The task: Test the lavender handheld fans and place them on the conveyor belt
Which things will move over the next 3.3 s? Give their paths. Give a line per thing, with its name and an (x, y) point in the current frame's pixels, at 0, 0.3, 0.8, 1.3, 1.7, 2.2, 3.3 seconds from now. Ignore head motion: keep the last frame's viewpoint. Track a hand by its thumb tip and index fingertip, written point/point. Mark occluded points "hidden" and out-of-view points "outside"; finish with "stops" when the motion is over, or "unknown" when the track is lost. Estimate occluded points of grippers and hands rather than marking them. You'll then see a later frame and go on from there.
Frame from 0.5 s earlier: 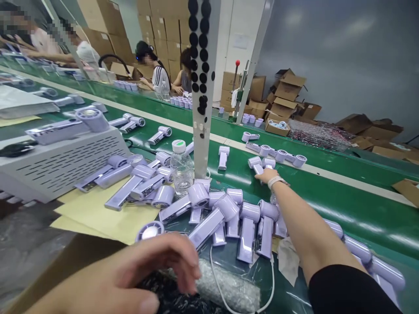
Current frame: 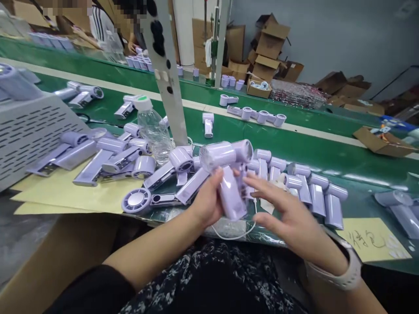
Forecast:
lavender handheld fan: (226, 176) (223, 179) (229, 168) (220, 165) (211, 167) (214, 171) (204, 169)
lavender handheld fan: (242, 161) (247, 171) (247, 161) (236, 154) (227, 158) (232, 161) (224, 160)
white charging cable: (234, 236) (234, 236) (235, 249) (235, 251) (230, 251) stops
left hand: (224, 164)/(239, 172) (223, 183)/(233, 177) (218, 160)/(233, 169) (203, 158)/(229, 170) (196, 164)/(221, 174) (202, 172)/(225, 179) (186, 161)/(217, 176)
right hand: (243, 205)/(242, 180) (256, 204)/(255, 203) (245, 211)/(240, 208) (239, 201)/(233, 217) (239, 201)/(231, 216) (235, 202)/(233, 221) (231, 217)/(229, 229)

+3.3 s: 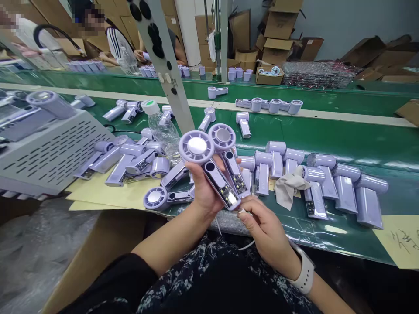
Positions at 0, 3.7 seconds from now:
lavender handheld fan: (208, 166) (173, 195)
lavender handheld fan: (228, 155) (209, 173)
white charging cable: (242, 247) (215, 234)
left hand: (187, 158)/(222, 172) (163, 183)/(209, 189)
right hand: (241, 212)/(239, 224) (220, 227)/(221, 241)

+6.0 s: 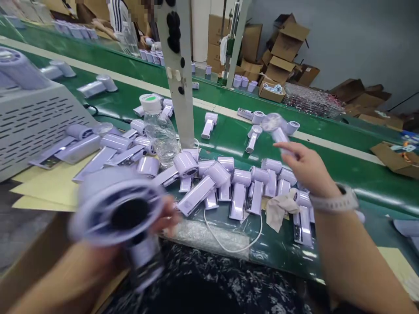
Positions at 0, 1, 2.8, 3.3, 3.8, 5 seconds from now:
lavender handheld fan: (276, 131) (330, 172) stops
lavender handheld fan: hidden (236, 177) outside (66, 225) (167, 184) (119, 184)
lavender handheld fan: hidden (260, 173) (47, 212) (141, 186) (204, 169) (157, 177)
clear plastic bottle: (160, 131) (160, 131) (158, 134) (255, 281) (270, 290) (162, 125)
crumpled white cloth: (281, 209) (281, 209) (281, 209) (281, 209) (281, 209) (271, 214)
white charging cable: (234, 250) (242, 260) (233, 255) stops
right hand: (281, 154)/(272, 151) (266, 225)/(259, 223) (141, 140)/(158, 109) (292, 236)/(263, 230) (288, 238)/(267, 245) (270, 208)/(270, 209)

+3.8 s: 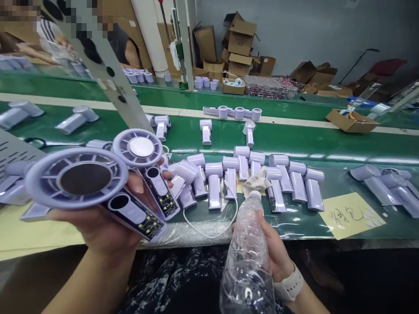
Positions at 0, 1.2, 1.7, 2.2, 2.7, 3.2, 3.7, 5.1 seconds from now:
lavender handheld fan: (101, 190) (40, 204) (215, 191) (216, 195) (212, 196) (211, 199) (203, 200) (211, 184)
lavender handheld fan: (147, 168) (86, 186) (234, 195) (234, 179) (230, 179) (225, 192) (219, 206) (251, 188)
clear plastic bottle: (247, 260) (111, 143) stops
crumpled white cloth: (256, 182) (250, 195) (259, 198) (220, 206) (227, 204) (226, 206) (256, 177) (272, 178)
left hand: (45, 158)/(147, 164) outside/(86, 202) (199, 169)/(229, 198) (202, 181)/(237, 191) (197, 181)/(233, 187) (205, 186)/(233, 192) (199, 202)/(220, 206) (223, 204)/(219, 192)
right hand: (254, 209)/(240, 222) (245, 190)/(247, 192) (262, 192)/(261, 192) (222, 205)/(222, 214) (224, 200)/(226, 205) (218, 207)/(227, 203) (247, 186)/(249, 168) (246, 204)/(240, 201)

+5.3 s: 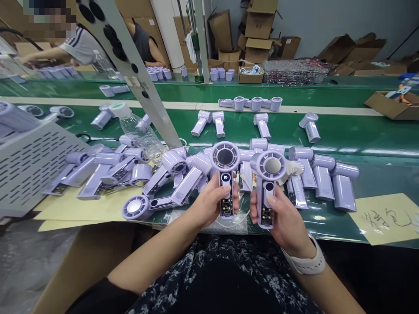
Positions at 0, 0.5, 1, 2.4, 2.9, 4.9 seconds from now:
lavender handheld fan: (225, 176) (231, 178) (226, 176) (237, 183) (237, 183) (219, 192)
lavender handheld fan: (268, 184) (269, 182) (270, 183) (268, 192) (277, 189) (315, 197)
left hand: (235, 185)/(232, 178) (238, 191)/(237, 184) (234, 188)/(235, 179) (233, 177)/(231, 182) (238, 181)/(249, 187) (273, 238)/(258, 161)
right hand: (264, 192)/(259, 192) (264, 188)/(257, 192) (266, 190)/(258, 192) (276, 189)/(258, 190) (285, 179)/(268, 193) (289, 227)/(312, 174)

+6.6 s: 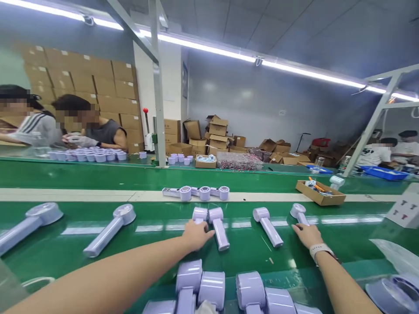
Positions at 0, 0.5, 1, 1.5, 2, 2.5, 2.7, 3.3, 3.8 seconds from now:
lavender handheld fan: (300, 215) (250, 269) hidden hidden hidden hidden hidden hidden hidden
lavender handheld fan: (199, 218) (220, 223) hidden hidden hidden hidden hidden hidden hidden
lavender handheld fan: (113, 228) (113, 228) (113, 228) (113, 228) (113, 228) (113, 228) (135, 232) outside hidden
left hand: (213, 230)/(207, 227) (225, 248)/(215, 243) unknown

